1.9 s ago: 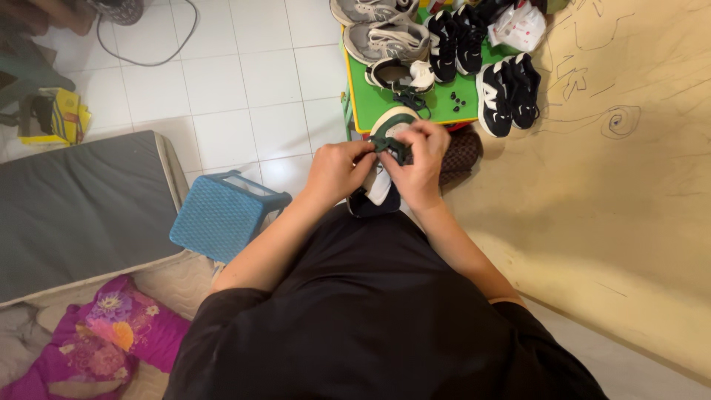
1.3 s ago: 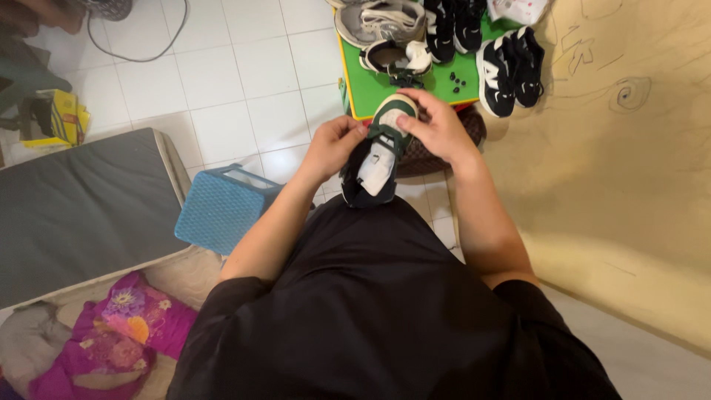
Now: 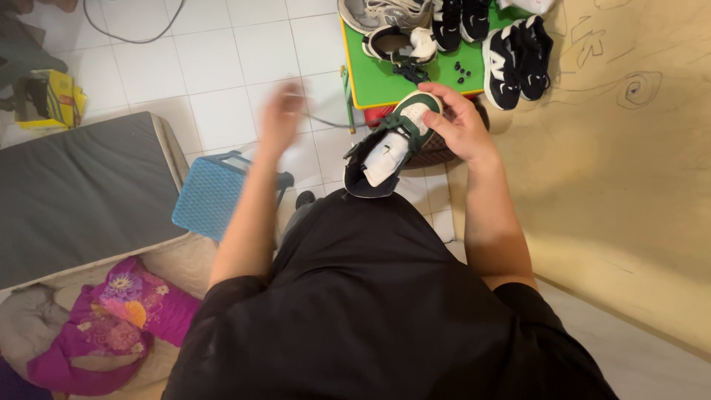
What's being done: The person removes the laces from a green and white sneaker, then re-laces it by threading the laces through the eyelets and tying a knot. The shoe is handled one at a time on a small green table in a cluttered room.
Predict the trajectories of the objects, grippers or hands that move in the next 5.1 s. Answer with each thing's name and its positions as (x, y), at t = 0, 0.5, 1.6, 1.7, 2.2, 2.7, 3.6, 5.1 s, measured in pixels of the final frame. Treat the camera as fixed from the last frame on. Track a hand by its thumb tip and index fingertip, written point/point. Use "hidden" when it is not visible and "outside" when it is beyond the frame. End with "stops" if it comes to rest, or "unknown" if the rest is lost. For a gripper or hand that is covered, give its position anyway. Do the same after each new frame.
green and white sneaker: (391, 144) (388, 140) (385, 149) (385, 149) (379, 149) (374, 149) (370, 146) (365, 147)
dark green shoelace: (344, 126) (361, 112) (388, 128) (389, 128) (386, 126) (379, 127) (375, 123) (372, 123)
left hand: (303, 101)/(298, 86) (320, 100)/(324, 105) (372, 129)/(373, 126) (373, 127)/(370, 127) (364, 121)/(375, 126) (364, 119)/(373, 124) (371, 125)/(368, 125) (360, 127)/(364, 123)
right hand: (424, 115)/(421, 89) (422, 112)/(421, 84) (417, 119)/(413, 91) (417, 118)/(413, 90) (407, 116)/(418, 90) (385, 142)/(390, 132) stops

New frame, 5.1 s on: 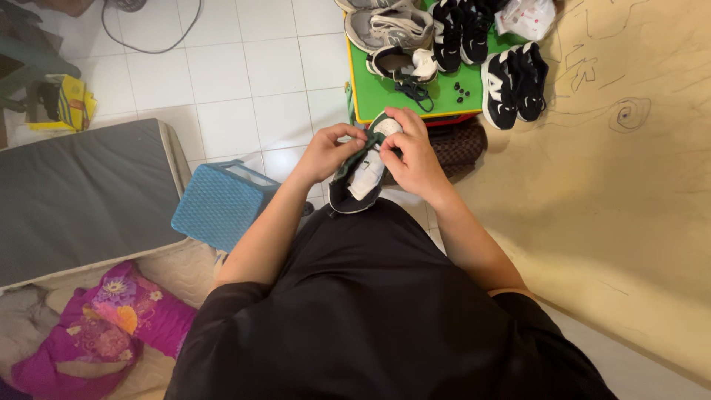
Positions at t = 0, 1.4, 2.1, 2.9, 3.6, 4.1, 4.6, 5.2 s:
green and white sneaker: (367, 162) (371, 164) (371, 149) (369, 148) (354, 136) (341, 141) (337, 137) (334, 144)
dark green shoelace: (373, 140) (377, 144) (373, 129) (372, 129) (368, 137) (353, 148) (349, 150) (357, 151)
left hand: (362, 143)/(366, 139) (367, 161)/(363, 146) (363, 149)/(351, 135) (358, 140)/(356, 119) (349, 160)/(350, 141) (336, 161)/(340, 152) (325, 161)/(327, 152) (321, 164)/(324, 156)
right hand: (383, 154)/(388, 152) (399, 138)/(400, 109) (383, 140)/(391, 128) (387, 140)/(397, 113) (376, 155)/(381, 119) (364, 161)/(376, 138) (376, 149)/(367, 137) (374, 145)/(371, 144)

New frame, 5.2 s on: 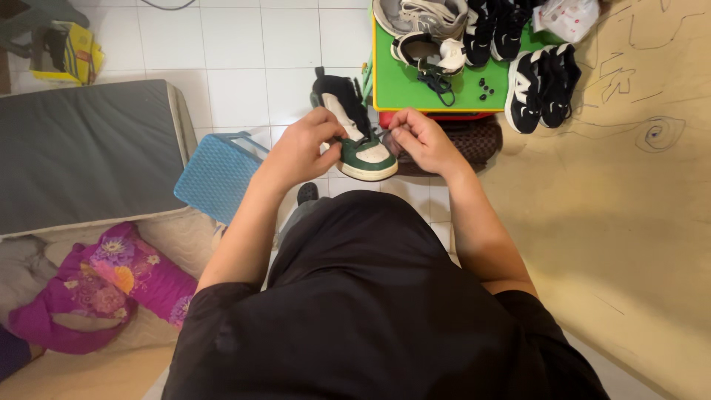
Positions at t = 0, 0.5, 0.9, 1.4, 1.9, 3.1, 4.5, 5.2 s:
green and white sneaker: (352, 128) (299, 92) (258, 76) (294, 81) (263, 81) (376, 195) (394, 228) (396, 213)
dark green shoelace: (374, 137) (374, 108) (367, 94) (386, 104) (371, 97) (391, 190) (403, 227) (402, 222)
left hand: (336, 147)/(340, 140) (286, 103)/(288, 94) (246, 85)/(249, 78) (285, 89)/(284, 81) (258, 88)/(257, 84) (369, 205)/(372, 201) (399, 243)/(406, 239) (395, 238)/(399, 231)
right hand: (393, 132)/(390, 130) (441, 123)/(440, 114) (479, 111)/(482, 107) (507, 93)/(504, 90) (532, 109)/(530, 105) (401, 185)/(394, 176) (406, 230)/(402, 229) (403, 220)/(401, 216)

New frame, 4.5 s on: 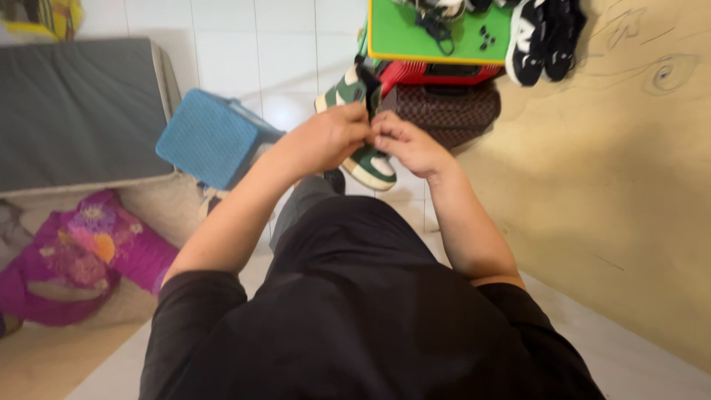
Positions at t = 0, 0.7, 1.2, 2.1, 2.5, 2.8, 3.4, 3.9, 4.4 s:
green and white sneaker: (358, 126) (363, 118) (354, 126) (331, 116) (349, 106) (357, 104) (352, 127) (344, 149) (323, 140)
dark green shoelace: (372, 139) (370, 130) (365, 139) (378, 132) (352, 105) (352, 99) (343, 111) (354, 137) (351, 127)
left hand: (363, 144)/(370, 138) (360, 140)/(363, 131) (360, 144)/(360, 137) (335, 127)/(325, 124) (356, 124)/(345, 121) (368, 126)/(360, 119) (309, 92)/(295, 61) (319, 104)/(350, 109) (297, 101)/(331, 103)
right hand: (376, 142)/(371, 142) (373, 134)/(371, 130) (365, 151)/(369, 138) (488, 133)/(484, 128) (345, 161)/(378, 110) (344, 163)/(387, 101) (386, 156)/(374, 127) (373, 146)/(371, 125) (396, 139)/(399, 141)

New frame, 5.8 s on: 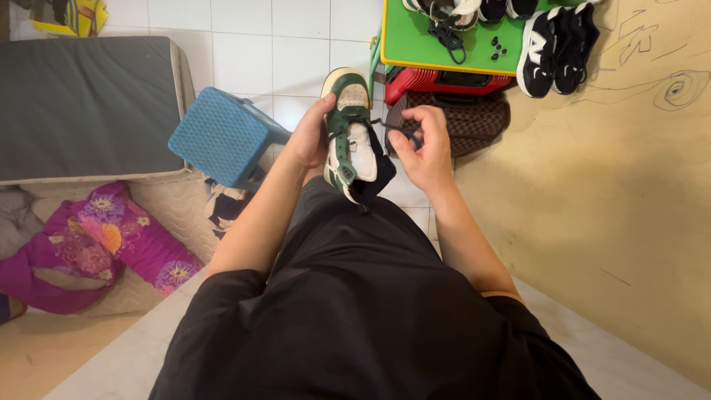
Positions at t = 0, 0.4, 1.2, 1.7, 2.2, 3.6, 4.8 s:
green and white sneaker: (353, 137) (359, 142) (361, 126) (361, 130) (330, 123) (337, 117) (377, 111)
dark green shoelace: (375, 122) (370, 127) (368, 123) (368, 122) (362, 136) (362, 142) (372, 109)
left hand: (331, 94)/(359, 103) (344, 103)/(351, 96) (341, 118)/(338, 114) (341, 130)/(342, 118) (313, 118)/(315, 107) (320, 115)/(322, 105) (355, 118)/(351, 108)
right hand: (392, 136)/(404, 120) (378, 138)/(382, 139) (375, 136)/(376, 140) (374, 140)/(376, 143) (405, 133)/(402, 120) (394, 121)/(393, 108) (378, 124)/(385, 121)

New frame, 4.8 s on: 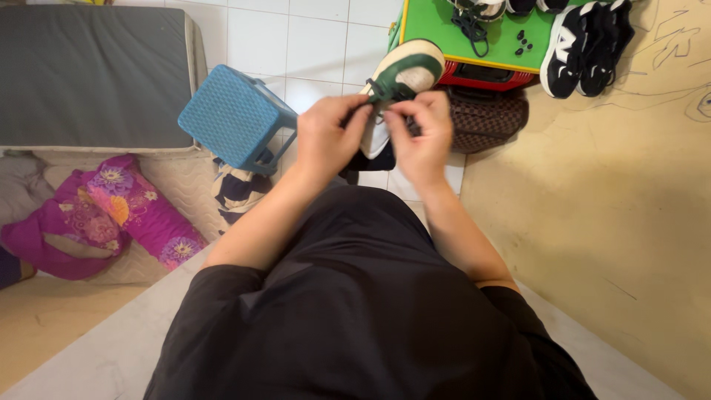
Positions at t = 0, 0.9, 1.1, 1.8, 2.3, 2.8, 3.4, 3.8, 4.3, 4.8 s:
green and white sneaker: (389, 100) (365, 100) (365, 100) (366, 93) (363, 93) (362, 92) (364, 98) (369, 120) (369, 105) (370, 107)
dark green shoelace: (384, 98) (366, 97) (365, 94) (375, 102) (360, 90) (369, 88) (359, 87) (363, 105) (364, 94) (365, 95)
left hand: (366, 106)/(363, 96) (345, 108)/(345, 101) (349, 109)/(348, 101) (339, 100)/(334, 92) (350, 105)/(347, 99) (352, 105)/(349, 100) (363, 111)/(356, 103) (356, 114)/(356, 103) (346, 99)/(348, 92) (352, 107)/(352, 96)
right hand: (389, 113)/(397, 111) (384, 105)/(383, 96) (383, 100)/(382, 93) (394, 102)/(395, 92) (379, 101)/(379, 95) (405, 85)/(405, 79) (378, 103)/(372, 92) (370, 111)/(365, 101) (360, 117)/(363, 106) (363, 107)/(366, 105)

